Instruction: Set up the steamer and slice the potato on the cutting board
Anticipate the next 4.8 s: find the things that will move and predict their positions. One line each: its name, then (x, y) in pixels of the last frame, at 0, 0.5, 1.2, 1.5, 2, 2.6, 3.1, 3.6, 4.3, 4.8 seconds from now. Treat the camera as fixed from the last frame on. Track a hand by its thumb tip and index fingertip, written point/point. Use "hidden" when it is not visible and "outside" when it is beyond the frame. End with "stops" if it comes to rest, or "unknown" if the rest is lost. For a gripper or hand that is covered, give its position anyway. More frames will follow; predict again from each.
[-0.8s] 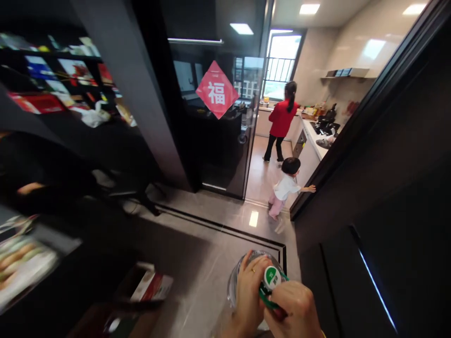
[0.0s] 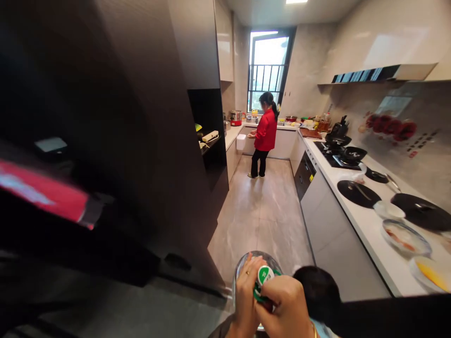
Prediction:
clear water jug with green handle: (255, 282) (258, 154) (256, 122) (263, 119) (272, 116) (270, 109) (265, 110) (266, 109) (265, 107) (266, 105)
green and white bottle cap: (266, 276) (259, 154) (259, 120) (266, 118) (275, 113) (271, 106) (265, 107) stops
left hand: (260, 276)/(266, 264) (257, 161)/(257, 156) (259, 120)/(260, 121) (266, 117)/(267, 118) (275, 114)/(275, 113) (272, 107)/(272, 107) (266, 108)/(266, 108) stops
right hand: (265, 298)/(273, 313) (260, 154)/(262, 154) (258, 120)/(259, 121) (265, 119)/(266, 119) (274, 113)/(275, 113) (271, 105)/(272, 106) (265, 107)/(266, 108) stops

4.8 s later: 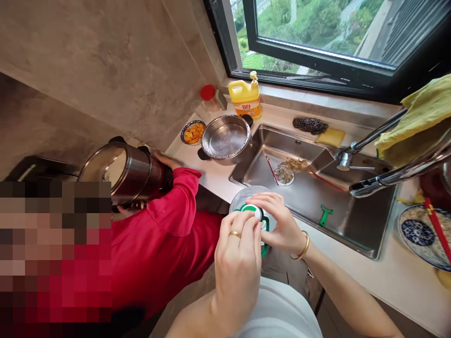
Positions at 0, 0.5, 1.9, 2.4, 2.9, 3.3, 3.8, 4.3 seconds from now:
clear water jug with green handle: (250, 211) (259, 208) (258, 209) (252, 215) (244, 222) (242, 216) (234, 217) (238, 220)
clear plastic cap seal: hidden hidden (252, 225) (223, 193) (286, 200) hidden hidden hidden
left hand: (256, 227)/(260, 220) (256, 224)/(261, 218) (256, 241)/(264, 243) (216, 187)/(218, 189) (253, 236)/(245, 193) (258, 239)/(249, 195) (255, 239)/(251, 197) (258, 237)/(253, 198)
right hand: (253, 223)/(246, 206) (254, 216)/(248, 200) (253, 224)/(248, 199) (253, 217)/(248, 198) (287, 194)/(280, 191) (240, 210)/(261, 215) (238, 227)/(253, 210) (241, 209)/(257, 212)

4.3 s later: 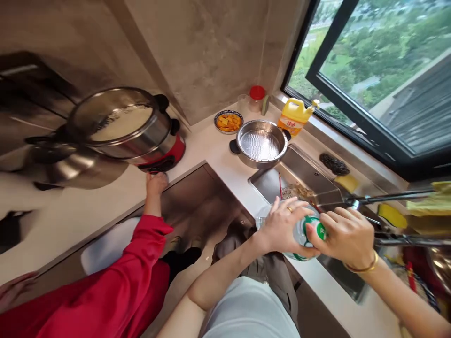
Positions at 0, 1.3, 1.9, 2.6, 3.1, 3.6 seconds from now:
clear water jug with green handle: (290, 230) (288, 225) (291, 230) (289, 227) (294, 234) (303, 229)
green and white bottle cap: (316, 230) (314, 229) (316, 232) (320, 236) (327, 234) (317, 190)
left hand: (314, 253)/(314, 214) (308, 244)/(312, 212) (309, 248)/(313, 210) (313, 251)/(312, 204) (316, 250)/(315, 210) (314, 252)/(313, 214)
right hand: (304, 221)/(320, 229) (305, 226)/(316, 226) (305, 226)/(315, 225) (322, 249)/(315, 230) (309, 236)/(314, 226) (315, 180)/(308, 183)

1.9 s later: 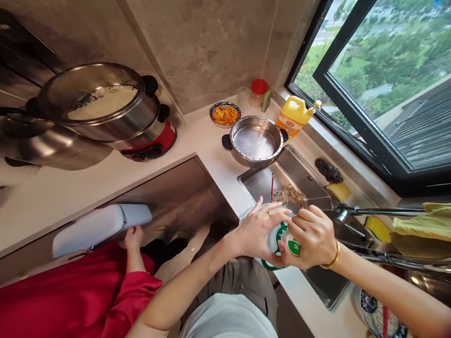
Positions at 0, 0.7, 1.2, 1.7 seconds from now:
clear water jug with green handle: (268, 238) (267, 236) (270, 244) (281, 240)
green and white bottle cap: (293, 246) (297, 250) (304, 250) (303, 199)
right hand: (282, 237)/(294, 238) (296, 266)/(293, 242) (284, 249)/(292, 239) (303, 188)/(296, 189)

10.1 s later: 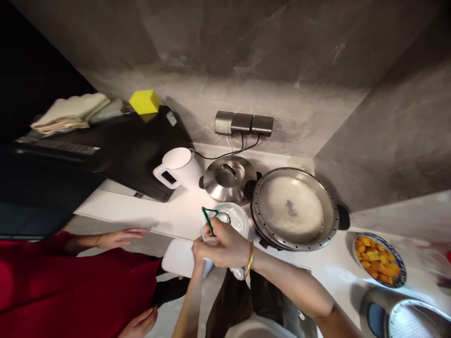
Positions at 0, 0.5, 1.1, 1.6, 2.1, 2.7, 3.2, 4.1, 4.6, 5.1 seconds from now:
clear water jug with green handle: (228, 228) (194, 206) stops
right hand: (197, 254)/(208, 238) (244, 275)/(237, 256) (271, 220)/(262, 204) (271, 213)/(266, 198) (272, 216)/(265, 198) (273, 225)/(262, 209) (290, 214)/(291, 196) (289, 204)/(283, 196) (288, 225)/(278, 214) (289, 215)/(278, 199)

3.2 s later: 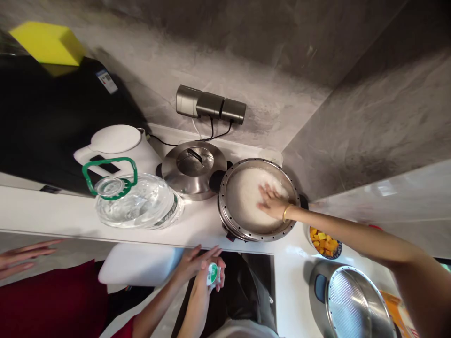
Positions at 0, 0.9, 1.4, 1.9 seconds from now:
right hand: (257, 206)/(259, 188) (257, 196)/(252, 188) (255, 217)/(245, 207) (256, 207)/(247, 191)

